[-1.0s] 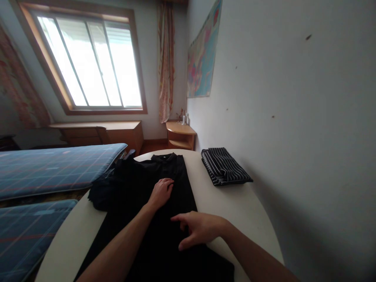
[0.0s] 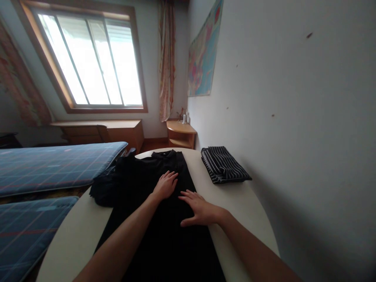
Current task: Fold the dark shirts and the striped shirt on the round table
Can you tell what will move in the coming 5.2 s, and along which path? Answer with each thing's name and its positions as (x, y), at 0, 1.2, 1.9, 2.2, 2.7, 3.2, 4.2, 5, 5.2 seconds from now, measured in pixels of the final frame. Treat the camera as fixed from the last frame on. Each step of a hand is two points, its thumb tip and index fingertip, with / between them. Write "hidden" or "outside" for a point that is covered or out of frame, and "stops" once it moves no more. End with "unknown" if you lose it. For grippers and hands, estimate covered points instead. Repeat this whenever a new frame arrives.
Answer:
black collared shirt: (162, 210) (162, 209) (161, 212) (159, 215) (159, 214) (166, 216) (172, 213) stops
left hand: (176, 180)/(178, 174) (169, 175)/(172, 174) (171, 184)/(173, 175) (177, 203)/(183, 187) outside/(213, 250) outside/(226, 265) (161, 197)/(164, 188) (139, 179)/(138, 171) (140, 180)/(139, 170)
right hand: (182, 228)/(178, 199) (178, 237)/(165, 230) (182, 235)/(171, 210) (186, 213)/(181, 205) (192, 196)/(188, 197) (189, 195)/(186, 184) (185, 175)/(193, 169) (188, 174)/(190, 171) (173, 183)/(173, 176)

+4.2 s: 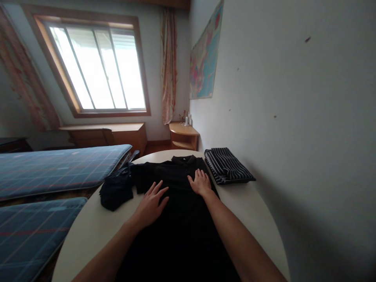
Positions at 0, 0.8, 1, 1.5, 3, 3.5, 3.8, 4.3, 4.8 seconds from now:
black collared shirt: (178, 213) (179, 214) (179, 214) (180, 212) (179, 205) (180, 204) (179, 203) (179, 204) (181, 206)
left hand: (167, 198)/(169, 189) (145, 180)/(144, 173) (146, 181)/(145, 171) (145, 181)/(145, 170) (152, 190)/(156, 188) (151, 187)/(157, 181) (154, 189)/(160, 186) (155, 187)/(156, 182) (162, 186)/(162, 183)
right hand: (189, 176)/(197, 171) (193, 175)/(194, 173) (178, 184)/(178, 178) outside/(127, 240) (168, 165)/(168, 162) (168, 162)/(163, 160) (165, 166)/(161, 163) (158, 165)/(161, 163) (163, 170)/(159, 168)

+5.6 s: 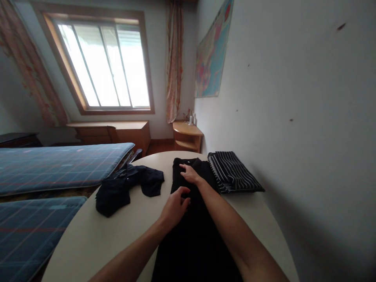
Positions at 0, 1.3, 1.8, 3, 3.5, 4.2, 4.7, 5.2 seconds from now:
black collared shirt: (195, 213) (194, 214) (193, 219) (192, 219) (192, 218) (193, 217) (186, 210) (184, 212)
left hand: (187, 198)/(189, 192) (175, 229)/(172, 225) (169, 244)/(175, 228) (183, 271)/(197, 238) (182, 259)/(192, 253) (185, 274)/(201, 236) (180, 239)/(185, 211) (180, 236)/(184, 211)
right hand: (182, 173)/(178, 164) (188, 183)/(187, 182) (191, 193)/(186, 191) (193, 189)/(187, 188) (193, 189)/(188, 187) (190, 187)/(192, 178) (182, 179)/(185, 171) (182, 219)/(182, 203)

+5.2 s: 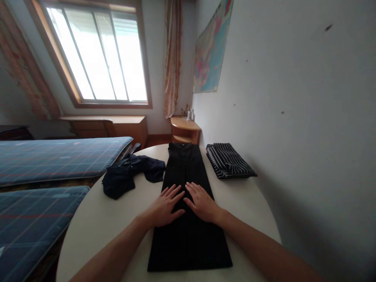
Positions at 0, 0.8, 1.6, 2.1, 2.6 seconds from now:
black collared shirt: (186, 193) (185, 196) (186, 196) (187, 201) (189, 201)
left hand: (184, 212)/(186, 192) (184, 212)/(186, 193) (181, 216)/(195, 211) (184, 222)/(195, 217) (187, 226)/(193, 229)
right hand: (185, 198)/(184, 186) (196, 263)/(198, 255) (224, 264)/(210, 252) (222, 280)/(219, 272) (203, 250)/(198, 250)

